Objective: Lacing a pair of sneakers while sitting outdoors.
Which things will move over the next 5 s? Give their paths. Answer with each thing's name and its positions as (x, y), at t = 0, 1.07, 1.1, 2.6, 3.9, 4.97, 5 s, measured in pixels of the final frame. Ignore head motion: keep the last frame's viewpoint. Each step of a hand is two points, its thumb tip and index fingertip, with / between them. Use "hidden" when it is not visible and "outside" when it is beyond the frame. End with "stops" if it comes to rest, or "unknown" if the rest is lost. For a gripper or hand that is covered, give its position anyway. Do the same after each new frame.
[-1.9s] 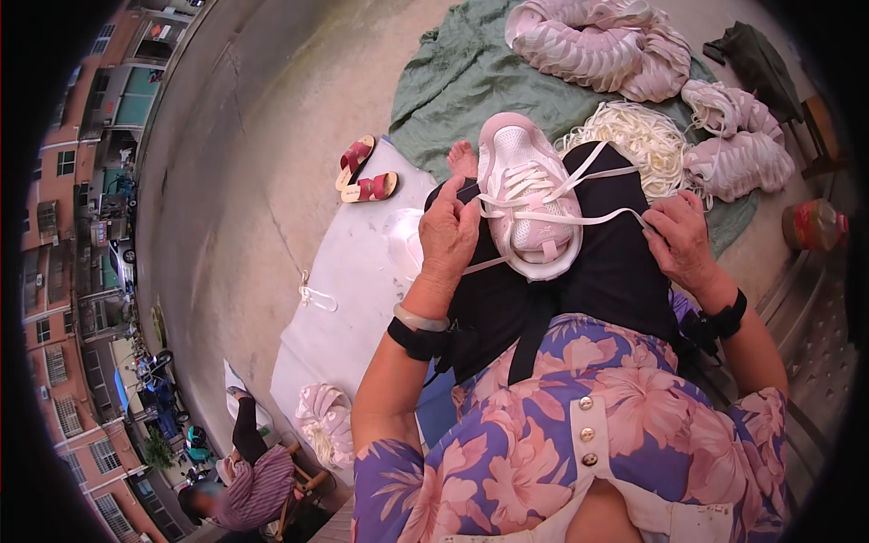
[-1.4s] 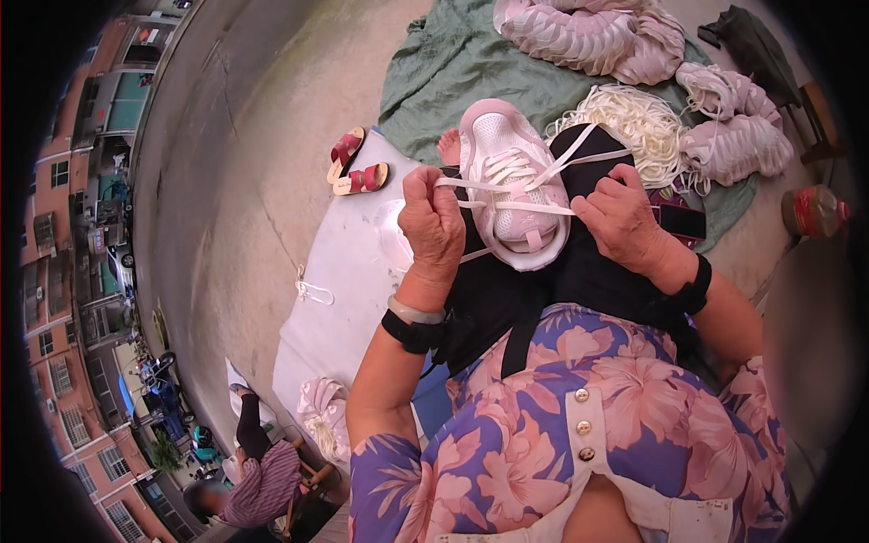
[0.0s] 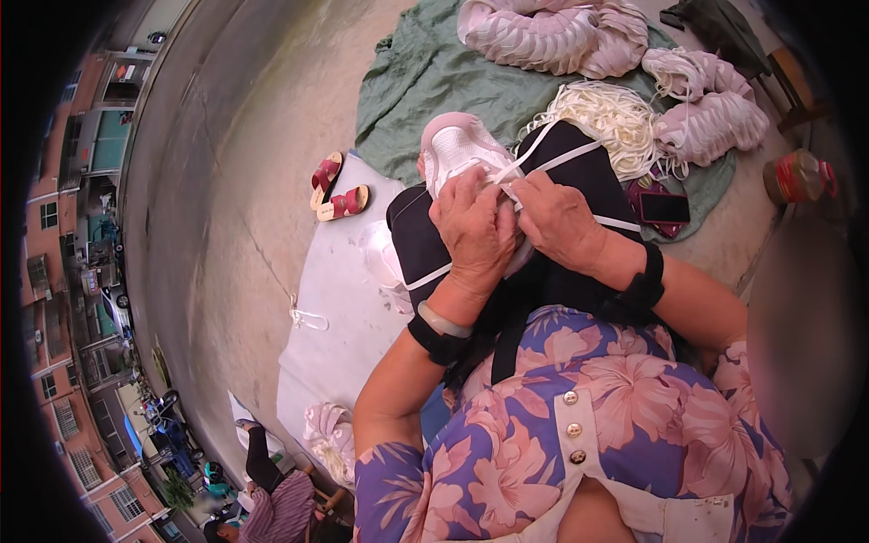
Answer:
laced pink and white sneaker upper: (468, 166) (483, 192) (481, 192) (480, 184) (490, 188) stops
white shoelace: (505, 176) (487, 196) (485, 196) (481, 184) (493, 191) (488, 200) (488, 200)
left hand: (505, 203)/(501, 191) (440, 237)/(438, 229) (446, 230)/(443, 223) (467, 236)/(457, 222) (453, 203)/(457, 213) (426, 263)/(424, 240) (421, 269)/(421, 246)
right hand: (522, 216)/(519, 195) (540, 207)/(545, 182) (538, 208)/(544, 187) (517, 200)/(539, 195) (531, 185)/(538, 189) (617, 199)/(615, 192) (624, 200)/(621, 192)

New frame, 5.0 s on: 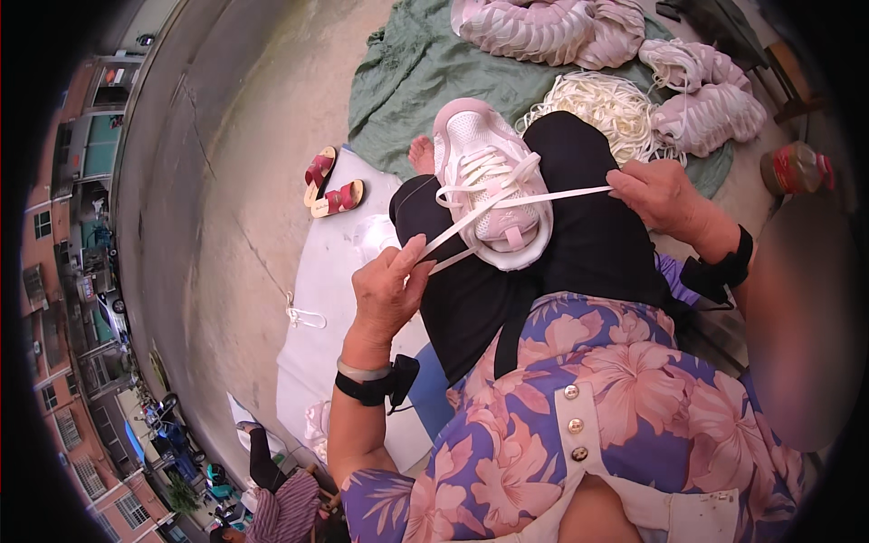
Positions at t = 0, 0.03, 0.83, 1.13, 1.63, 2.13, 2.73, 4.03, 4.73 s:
laced pink and white sneaker upper: (490, 183) (490, 183) (490, 183) (490, 183) (490, 178) (486, 175) (487, 174) (496, 183) (492, 162)
left hand: (427, 259)/(426, 235) (423, 265)/(422, 241) (406, 262)/(418, 277) (460, 243)/(470, 260) (499, 220)/(510, 236) (524, 216)/(529, 208) (518, 222)/(524, 230) (398, 230)/(411, 233) (460, 189)/(459, 192)
right hand: (621, 192)/(620, 184) (628, 192)/(626, 184) (604, 178)/(609, 203) (549, 191)/(546, 199) (542, 186)/(536, 184) (536, 191)/(535, 189) (553, 170)/(549, 173) (549, 207)/(549, 205) (499, 219)/(497, 226)

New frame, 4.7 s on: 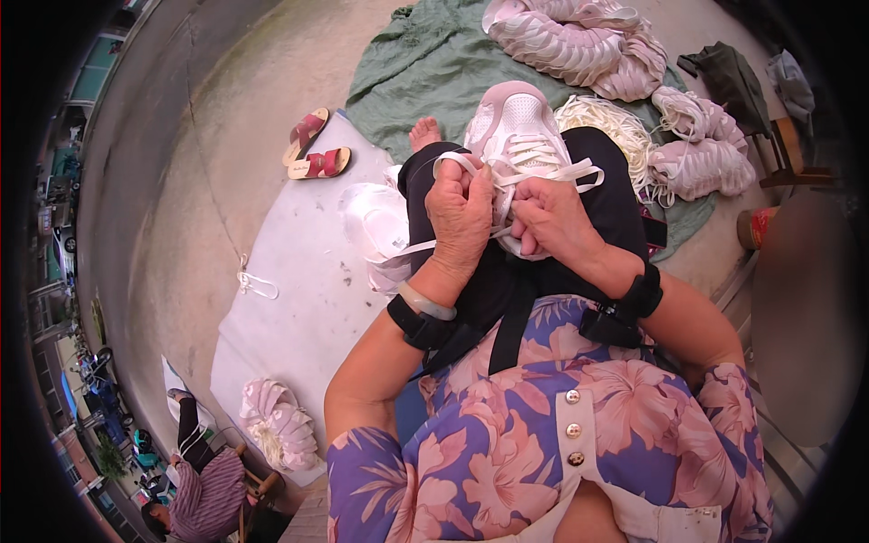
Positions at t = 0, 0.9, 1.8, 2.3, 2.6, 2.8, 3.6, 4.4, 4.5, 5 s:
laced pink and white sneaker upper: (519, 152) (517, 153) (514, 171) (514, 171) (514, 171) (501, 171) hidden hidden hidden hidden
unlaced pink and white sneaker upper: (376, 221) (376, 221) (376, 220) (350, 206) (348, 167) (365, 169) (513, 193) (520, 181) (516, 181) (503, 163)
left hand: (487, 169)/(485, 171) (481, 173)/(480, 177) (354, 229)/(344, 238) (322, 250)/(320, 255) (276, 232)/(280, 231) (314, 221)/(315, 224) (500, 294)/(513, 266) (509, 247)/(505, 219) (487, 233)/(474, 204) (450, 146)/(451, 142)
right hand: (519, 208)/(514, 215) (505, 202)/(500, 209) (604, 226)/(604, 225) (593, 220)/(596, 225) (565, 213)/(572, 198) (557, 210)/(569, 199) (547, 206)/(558, 204) (549, 222)/(557, 188) (549, 227)/(556, 191) (533, 151)/(542, 148)

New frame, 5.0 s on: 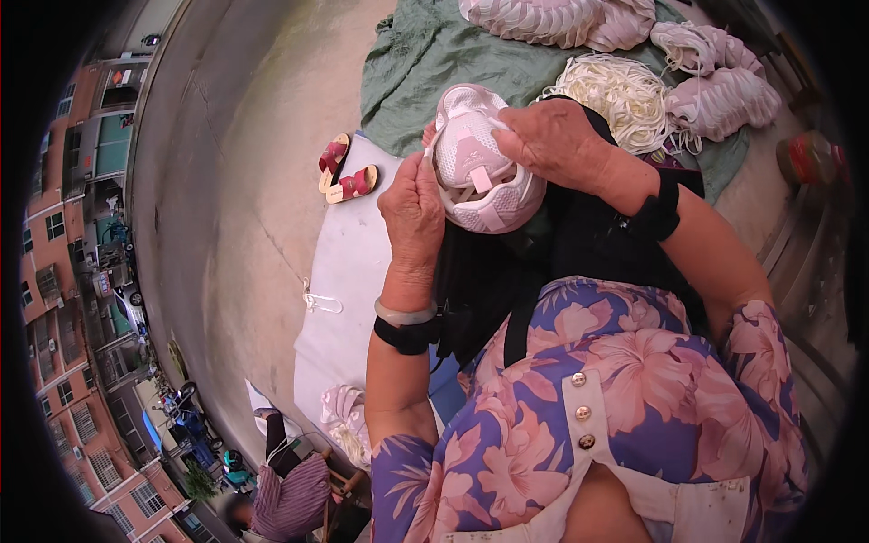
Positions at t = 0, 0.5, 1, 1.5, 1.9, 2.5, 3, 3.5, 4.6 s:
unlaced pink and white sneaker upper: (482, 160) (486, 155) (503, 172) (494, 198) (491, 203) (487, 206) (512, 170) (499, 164) (499, 164)
white shoelace: hidden hidden hidden hidden hidden (594, 122) (591, 106) (576, 154) (592, 137)
left hand: (426, 160)/(430, 154) (434, 149)/(436, 142) (470, 194)/(464, 176) (469, 231)/(448, 196) (472, 245)/(446, 206) (472, 252)/(451, 209) (513, 202)/(495, 139) (479, 228)/(479, 217) (501, 196)/(501, 193)
right hand: (507, 141)/(517, 135) (514, 132)/(519, 129) (542, 180)/(538, 166) (593, 114)/(588, 123) (596, 138)/(597, 142) (591, 122)/(591, 125) (561, 155)/(563, 151) (656, 103)/(659, 106) (687, 82)/(685, 94)

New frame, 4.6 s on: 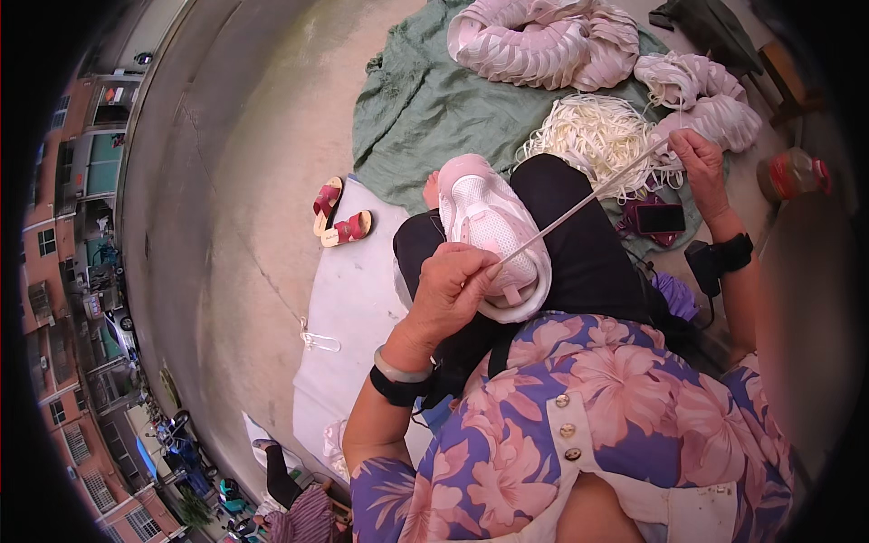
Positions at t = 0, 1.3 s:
white shoelace: (577, 208) (495, 216)
left hand: (496, 270)/(496, 267) (485, 221)/(486, 215)
right hand: (669, 140)/(667, 150) (503, 214)/(502, 210)

